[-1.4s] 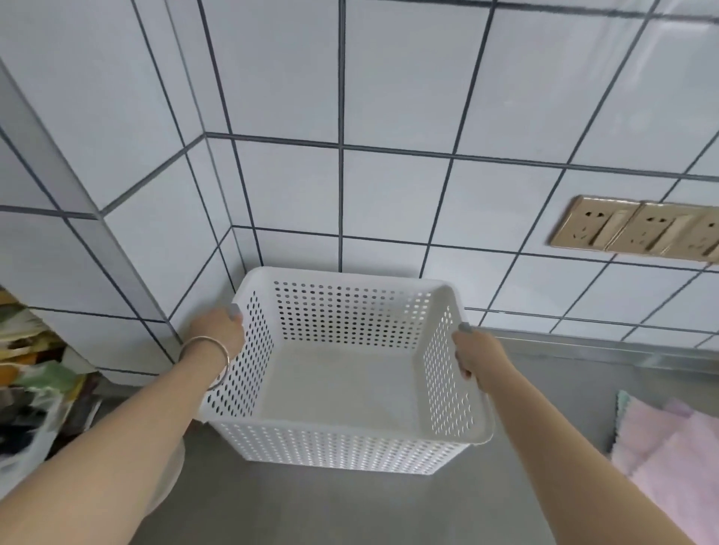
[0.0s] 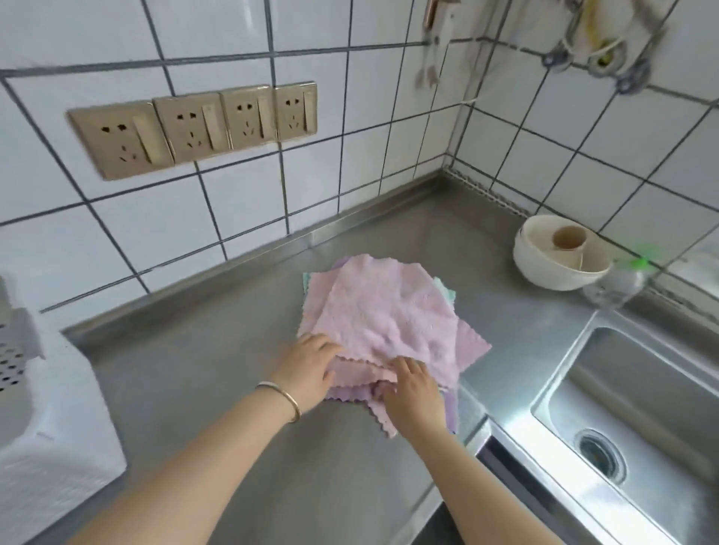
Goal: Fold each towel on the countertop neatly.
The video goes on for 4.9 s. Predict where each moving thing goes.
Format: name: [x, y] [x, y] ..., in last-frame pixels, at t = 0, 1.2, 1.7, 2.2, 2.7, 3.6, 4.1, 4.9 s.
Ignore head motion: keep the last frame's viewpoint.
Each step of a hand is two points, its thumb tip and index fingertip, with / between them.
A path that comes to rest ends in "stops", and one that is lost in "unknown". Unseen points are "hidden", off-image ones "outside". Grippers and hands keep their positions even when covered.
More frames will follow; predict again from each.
green and pink towel: [388, 315] [310, 310] [209, 407] outside [279, 517] [274, 508] [264, 511] outside
left hand: [324, 380]/[335, 362] [185, 265]/[183, 273] [57, 520]/[91, 519] outside outside outside [315, 506]/[293, 481] [187, 516]/[199, 515]
right hand: [392, 379]/[389, 355] [387, 242]/[392, 251] [339, 349]/[339, 364] [386, 510]/[410, 509] [335, 437]/[353, 440] [316, 418]/[332, 410] [347, 464]/[360, 441] outside

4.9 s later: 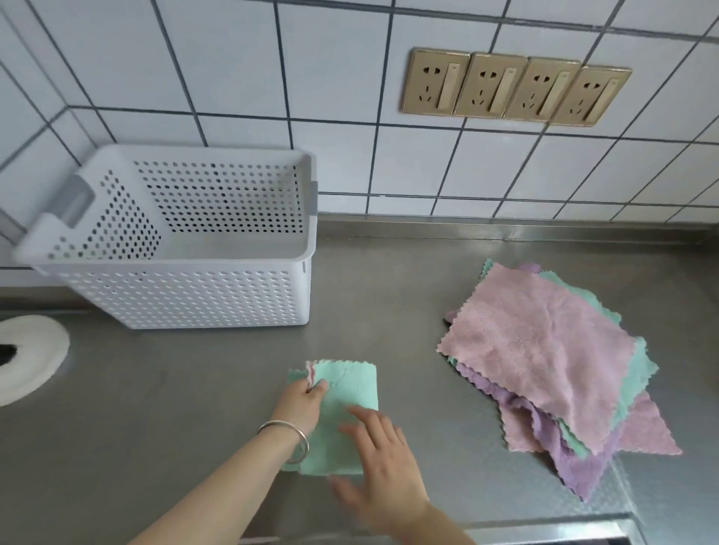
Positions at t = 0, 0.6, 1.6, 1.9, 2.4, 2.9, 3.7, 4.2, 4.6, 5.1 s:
green and pink towel: [335, 416] [329, 419] [362, 317] [363, 277] [363, 286] stops
green and pink towel: [539, 346] [539, 346] [539, 346] [539, 346] [543, 337] [559, 340] [514, 261] [418, 328] [393, 459] [392, 435]
left hand: [330, 376]/[333, 383] [308, 387]/[300, 388] [360, 338]/[347, 319] [366, 293]/[353, 271] [456, 382]/[470, 358] [515, 357]/[499, 352] [451, 177]/[442, 183] [327, 330]/[348, 321] [306, 486]/[314, 471] [311, 395]/[301, 395]
right hand: [329, 480]/[336, 433] [341, 468]/[351, 432] [359, 350]/[379, 331] [362, 303]/[377, 276] [476, 377]/[488, 358] [527, 370]/[514, 362] [666, 222]/[664, 240] [539, 324]/[556, 353] [490, 482]/[501, 496] [474, 408]/[479, 423]

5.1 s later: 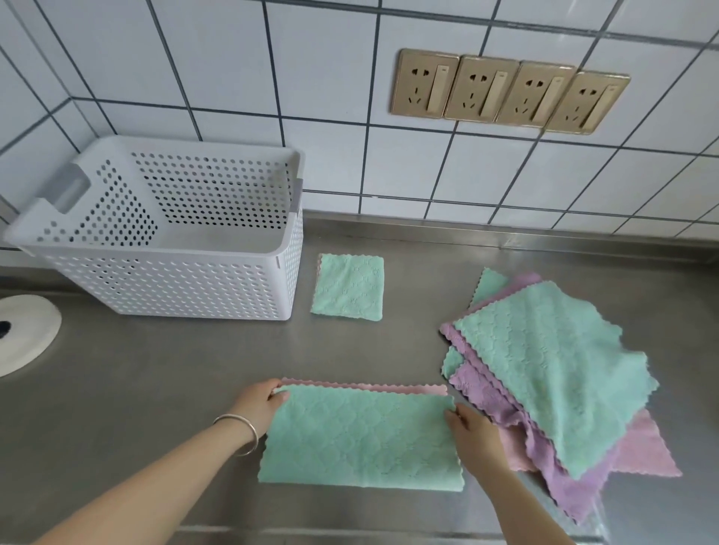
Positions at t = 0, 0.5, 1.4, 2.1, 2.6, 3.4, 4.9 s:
green and pink towel: [362, 435] [360, 432] [355, 427] [319, 427] [319, 428] [250, 389] [219, 362]
left hand: [285, 389]/[277, 388] [283, 384]/[277, 381] [407, 454]/[397, 402] [287, 405]/[290, 416] [283, 403]/[268, 407] [206, 369]/[194, 383] [461, 354]/[479, 354]
right hand: [449, 416]/[451, 430] [445, 396]/[443, 406] [440, 453]/[444, 442] [316, 502]/[326, 429] [299, 476]/[316, 424] [272, 370]/[278, 372] [548, 420]/[530, 408]

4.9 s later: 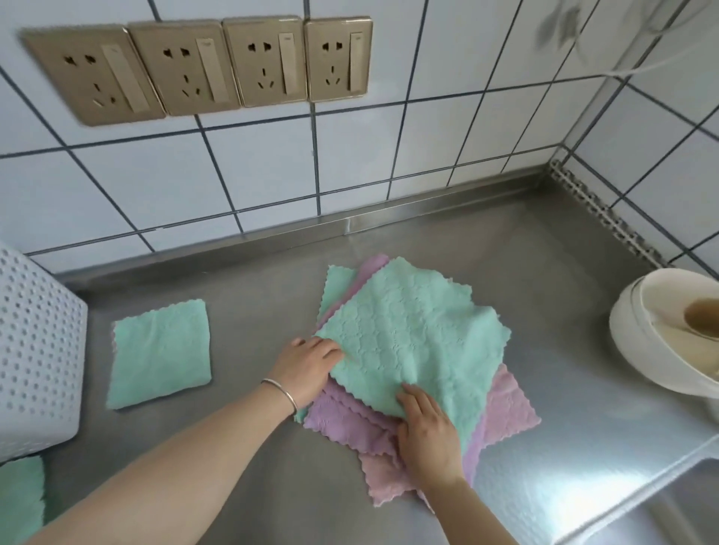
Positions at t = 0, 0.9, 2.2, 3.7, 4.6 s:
green and pink towel: [416, 343] [216, 296] [231, 514] [162, 540] [177, 528]
left hand: [317, 380]/[337, 372] outside [73, 528]/[94, 518] [181, 504]/[203, 509] [122, 544]/outside
right hand: [409, 428]/[396, 414] [324, 225]/[283, 205] [296, 461]/[308, 477] outside [200, 522]/[223, 507]

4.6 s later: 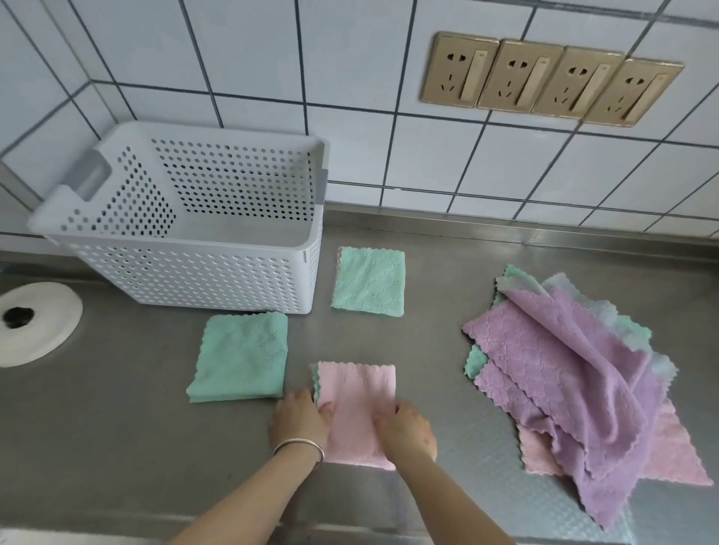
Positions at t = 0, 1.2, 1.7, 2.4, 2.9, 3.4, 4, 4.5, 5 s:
green and pink towel: [356, 411] [244, 359] [233, 360] stops
purple and gray towel: [562, 365] [562, 365] [562, 365] [535, 348] [500, 288] [420, 294] [388, 434] [390, 407] [391, 402]
left hand: [328, 400]/[310, 400] [212, 352]/[197, 356] [431, 356]/[440, 343] [495, 358]/[511, 349] [469, 216]/[493, 217] [309, 288]/[368, 288] [290, 469]/[288, 480] [310, 365]/[310, 370] [308, 357]/[300, 362]
right hand: [384, 413]/[392, 413] [269, 358]/[280, 363] [511, 377]/[511, 366] [593, 397]/[581, 395] [637, 295]/[670, 316] [558, 318]/[522, 306] [490, 489]/[517, 506] [470, 386]/[471, 398] [463, 368]/[481, 387]

